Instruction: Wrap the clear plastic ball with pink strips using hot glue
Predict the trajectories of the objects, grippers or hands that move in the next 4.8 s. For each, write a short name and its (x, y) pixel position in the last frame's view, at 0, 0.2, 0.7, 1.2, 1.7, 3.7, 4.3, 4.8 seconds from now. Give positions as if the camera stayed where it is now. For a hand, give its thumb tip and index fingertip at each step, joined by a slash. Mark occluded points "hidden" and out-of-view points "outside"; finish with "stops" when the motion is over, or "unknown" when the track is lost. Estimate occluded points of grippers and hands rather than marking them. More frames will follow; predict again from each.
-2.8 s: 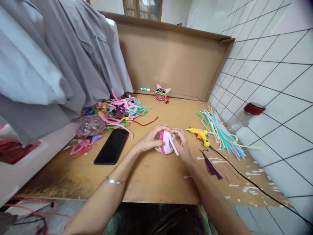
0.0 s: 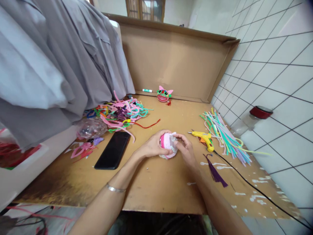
yellow hot glue gun: (204, 138) (204, 138) (203, 136) (204, 130) (207, 124) hidden (204, 133) (203, 130)
right hand: (175, 142)/(174, 137) (177, 140)/(176, 136) (197, 135)/(206, 134) (201, 135)/(213, 132) (202, 130)/(213, 128) unknown

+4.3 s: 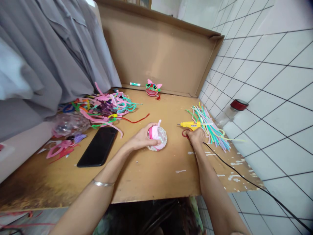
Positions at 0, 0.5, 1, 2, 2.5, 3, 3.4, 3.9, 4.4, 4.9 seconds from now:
yellow hot glue gun: (191, 125) (191, 122) (188, 122) (181, 127) stops
right hand: (188, 132)/(192, 132) (188, 126)/(190, 127) (185, 126)/(187, 127) (179, 132)/(184, 130) (178, 132)/(182, 133) stops

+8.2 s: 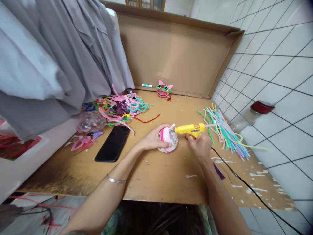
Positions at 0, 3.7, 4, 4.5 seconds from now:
yellow hot glue gun: (191, 129) (199, 125) (195, 131) (196, 132)
right hand: (190, 135)/(194, 137) (199, 128)/(201, 132) (197, 133)/(198, 137) (200, 133)/(202, 134)

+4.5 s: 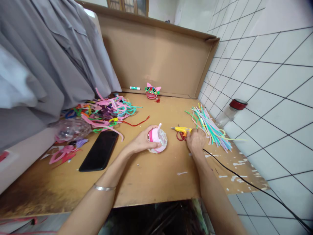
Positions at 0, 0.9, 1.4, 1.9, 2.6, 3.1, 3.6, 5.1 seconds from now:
right hand: (188, 131)/(190, 132) (166, 137)/(160, 135) (166, 138)/(161, 137) stops

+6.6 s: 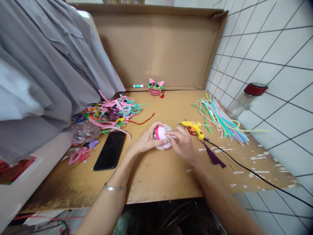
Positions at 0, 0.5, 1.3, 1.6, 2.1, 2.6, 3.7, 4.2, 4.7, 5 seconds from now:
right hand: (170, 136)/(165, 135) (169, 135)/(165, 136) (169, 135)/(166, 137) (170, 135)/(165, 137) (169, 135)/(166, 136) (170, 134)/(166, 135) (169, 135)/(165, 134) (172, 135)/(168, 131) (193, 124)/(199, 124) (189, 128)/(198, 129)

